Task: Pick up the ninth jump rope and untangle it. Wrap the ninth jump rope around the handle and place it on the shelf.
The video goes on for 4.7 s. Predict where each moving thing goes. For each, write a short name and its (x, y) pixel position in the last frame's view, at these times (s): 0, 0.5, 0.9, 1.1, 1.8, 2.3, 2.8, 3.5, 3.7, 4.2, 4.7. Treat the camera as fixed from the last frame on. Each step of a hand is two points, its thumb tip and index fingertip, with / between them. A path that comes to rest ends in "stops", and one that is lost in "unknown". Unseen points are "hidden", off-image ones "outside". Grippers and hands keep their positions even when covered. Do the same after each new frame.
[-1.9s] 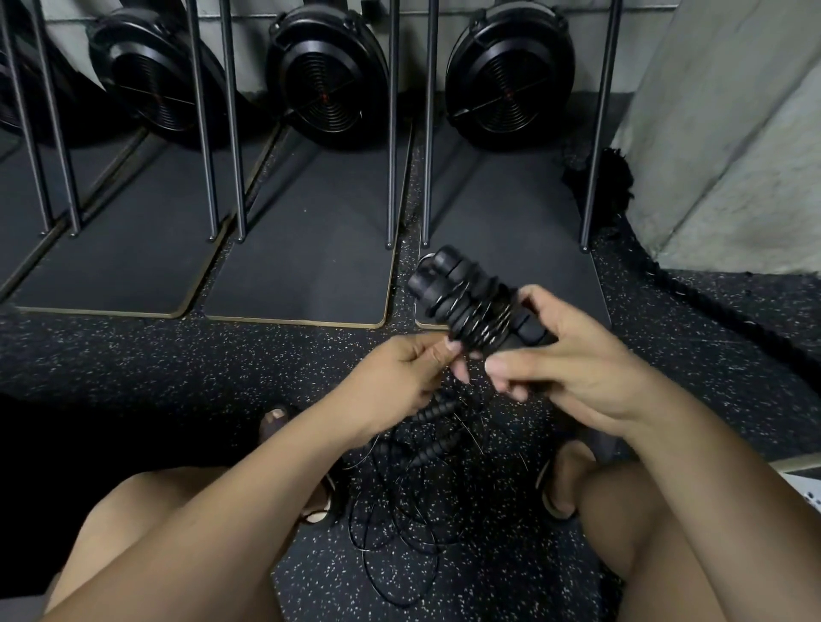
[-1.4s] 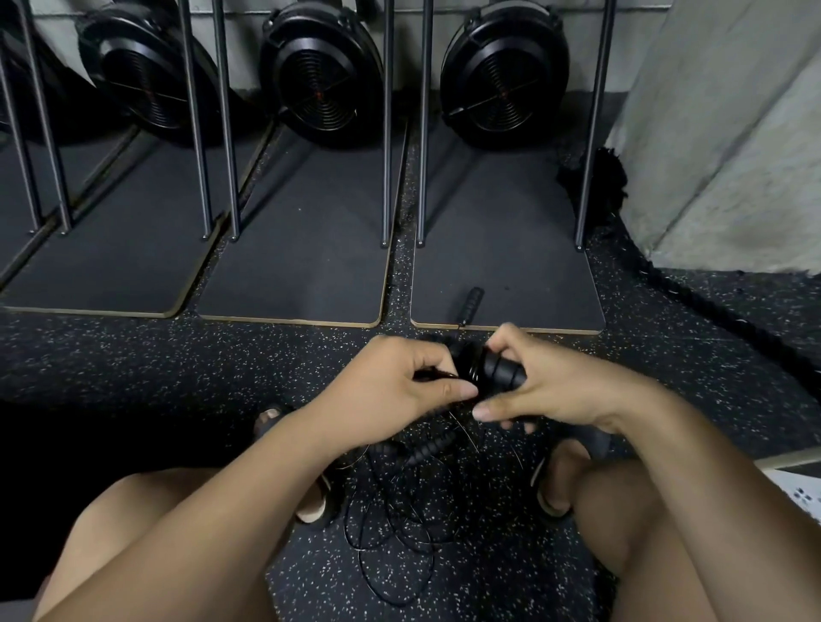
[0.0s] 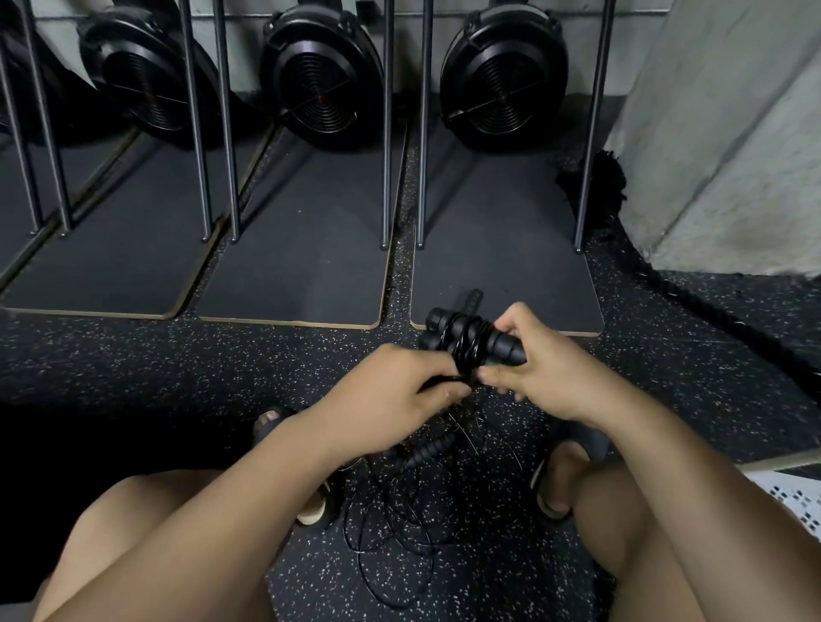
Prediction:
black jump rope with foam handles: (470, 341) (423, 440) (434, 365) (443, 321) (459, 297) (414, 292) (463, 313) (499, 298) (497, 300) (474, 305) (458, 307)
left hand: (465, 388)/(455, 397) (443, 374)/(430, 371) (406, 371)/(420, 359) (416, 349)/(426, 365) (456, 348)/(459, 363) (445, 304)/(437, 340) (461, 329)/(450, 395) (448, 364)/(479, 347) (446, 369)/(474, 361) (438, 365)/(454, 348) (434, 371)/(444, 346)
right hand: (477, 374)/(498, 341) (463, 445)/(439, 406) (490, 388)/(468, 363) (492, 354)/(474, 328) (457, 345)/(501, 314) (446, 341)/(454, 336) (459, 353)/(450, 324) (468, 324)/(494, 284) (463, 321)/(494, 287) (442, 333)/(483, 300) (429, 341)/(471, 306)

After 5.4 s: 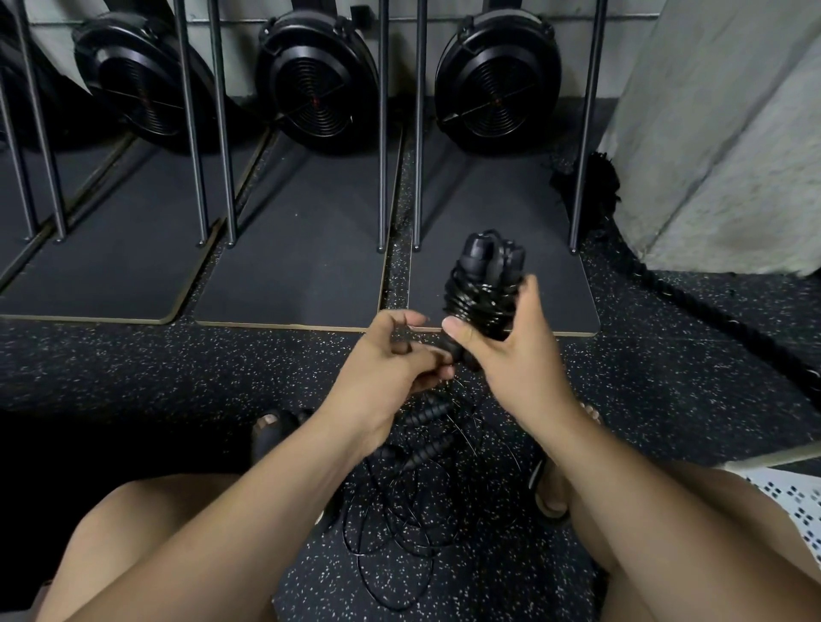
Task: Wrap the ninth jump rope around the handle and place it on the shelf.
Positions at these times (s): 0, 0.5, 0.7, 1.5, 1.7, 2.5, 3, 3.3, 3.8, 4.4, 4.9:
black jump rope with foam handles: (484, 294) (509, 288) (503, 293) (491, 281) (489, 283) (461, 293) (440, 311) (444, 304) (437, 311) (475, 301) (488, 295)
left hand: (431, 361)/(424, 328) (444, 352)/(455, 359) (437, 351)/(444, 356) (433, 347)/(433, 355) (431, 348)/(430, 362) (415, 344)/(417, 348) (401, 336)/(405, 346) (409, 331)/(405, 347) (402, 340)/(404, 345) (427, 341)/(435, 349) (428, 320)/(419, 343)
right hand: (446, 317)/(487, 290) (481, 301)/(504, 284) (472, 306)/(498, 290) (456, 297)/(491, 277) (457, 303)/(495, 283) (426, 323)/(467, 301) (419, 342)/(447, 310) (428, 331)/(457, 304) (417, 341)/(446, 308) (441, 320)/(480, 293) (471, 307)/(478, 300)

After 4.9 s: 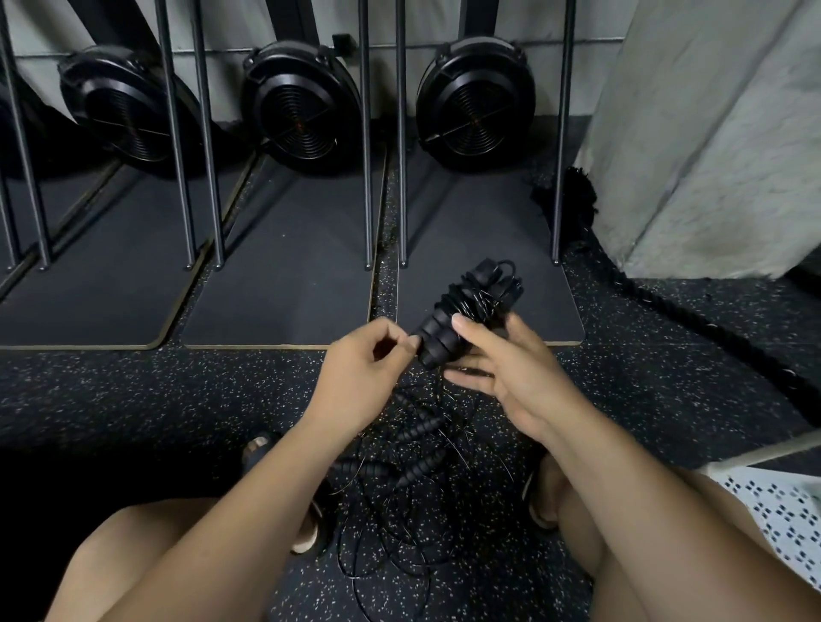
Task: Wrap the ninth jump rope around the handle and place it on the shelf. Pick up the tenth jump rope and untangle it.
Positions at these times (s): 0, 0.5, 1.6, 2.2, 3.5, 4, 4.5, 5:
black jump rope with foam handles: (470, 310) (627, 361) (798, 510) (767, 499) stops
black jump rope with foam handles: (393, 500) (393, 500) (393, 500) (393, 500) (393, 500) (393, 500) (433, 451) (448, 409)
left hand: (413, 336)/(405, 359) (567, 376)/(550, 379) (741, 510)/(743, 477) (712, 510)/(724, 473) (481, 407)/(484, 408) (435, 463)/(432, 447) (418, 459)/(428, 441) (441, 437)/(448, 410)
right hand: (454, 323)/(461, 315) (627, 374)/(598, 366) (803, 511)/(785, 513) (787, 521)/(804, 530) (543, 397)/(546, 403) (476, 432)/(482, 425) (466, 451)/(465, 443) (447, 407)/(453, 406)

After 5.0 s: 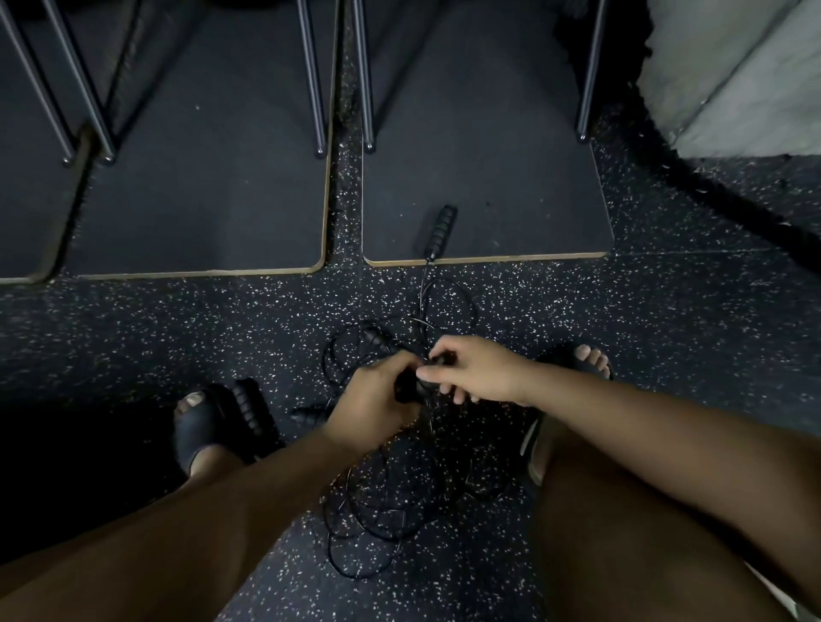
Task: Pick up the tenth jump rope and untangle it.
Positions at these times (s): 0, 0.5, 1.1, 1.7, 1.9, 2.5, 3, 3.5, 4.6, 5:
black jump rope with foam handles: (418, 389) (347, 419) hidden hidden hidden hidden hidden hidden hidden hidden
left hand: (412, 411)/(422, 374) (384, 377)/(389, 315) (279, 327)/(313, 275) (318, 225)/(340, 227) (330, 253)/(341, 288) (258, 138)/(311, 176) (167, 119)/(203, 115) (393, 289)/(423, 337) (206, 155)/(259, 131) (382, 340)/(396, 353)
right hand: (419, 373)/(429, 367) (364, 324)/(408, 317) (175, 120)/(338, 169) unknown

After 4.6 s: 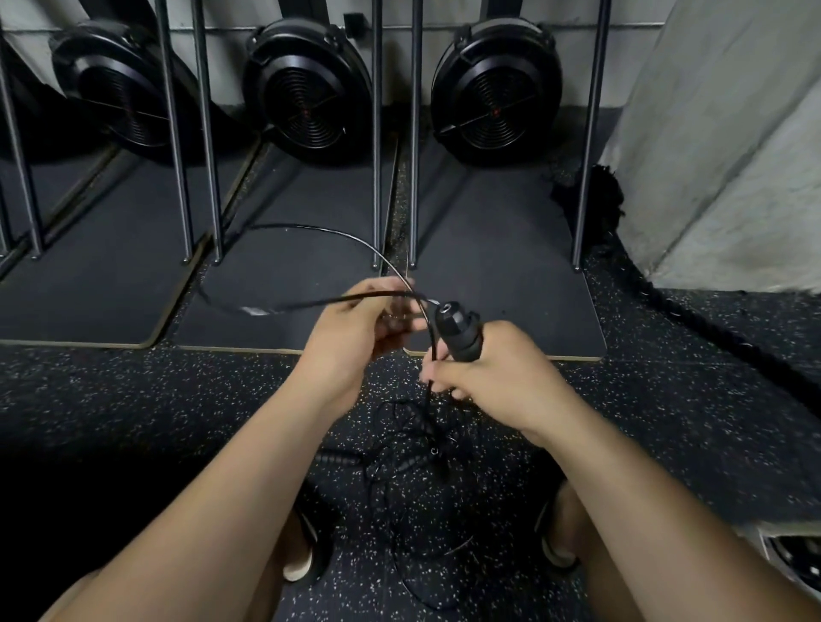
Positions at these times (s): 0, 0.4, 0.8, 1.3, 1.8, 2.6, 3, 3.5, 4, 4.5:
black jump rope with foam handles: (441, 331) (529, 311) (517, 332) (484, 327) (539, 310) (483, 319) (560, 299) (526, 307) (574, 291) (497, 322)
left hand: (388, 299)/(411, 290) (456, 393)/(462, 402) (467, 376)/(468, 395) (461, 366)/(462, 376) (460, 379)/(449, 399) (453, 398)/(453, 394) (455, 403)/(442, 411) (453, 362)/(447, 368) (439, 392)/(437, 393) (457, 372)/(452, 372)
right hand: (428, 368)/(432, 371) (489, 285)/(496, 284) (480, 303)/(483, 301) (455, 331)/(467, 339) (505, 267)/(506, 290) (449, 334)/(463, 353) (540, 249)/(544, 268) (493, 301)/(501, 310) (547, 251)/(554, 269) (468, 337)/(471, 340)

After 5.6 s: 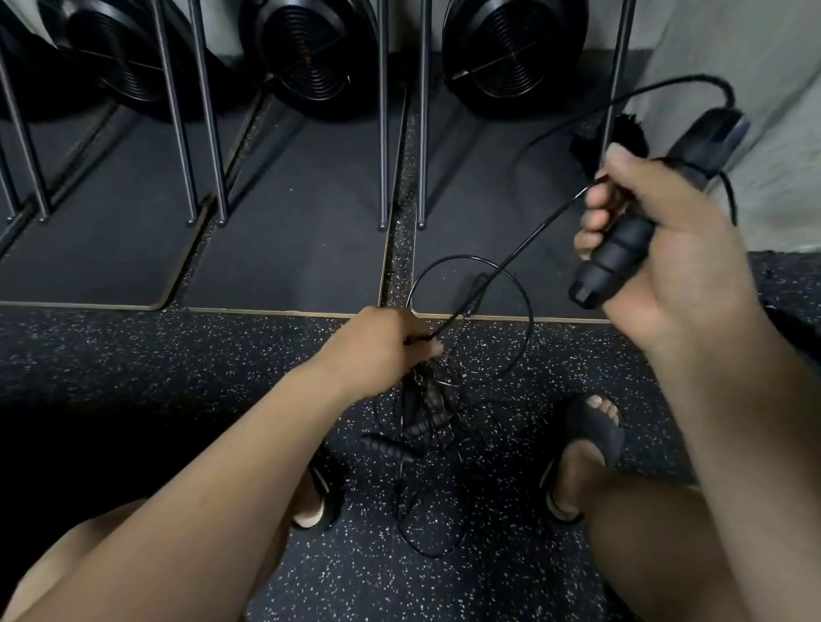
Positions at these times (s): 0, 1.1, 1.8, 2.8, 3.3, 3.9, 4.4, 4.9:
black jump rope with foam handles: (608, 231) (491, 261) (577, 240) (505, 298) (552, 249) (559, 271) (447, 301) (506, 282)
left hand: (439, 344)/(412, 359) (449, 330)/(434, 332) (492, 346)/(502, 341) (466, 309)/(466, 324) (443, 326)/(449, 340) (463, 323)/(459, 344) (406, 234)/(415, 263) (433, 264)/(446, 302)
right hand: (604, 160)/(607, 182) (456, 269)/(465, 280) (543, 186)/(549, 201) (463, 271)/(465, 276) (517, 207)/(529, 216) (532, 218)/(523, 230) (430, 343)/(429, 332) (468, 274)/(466, 260)

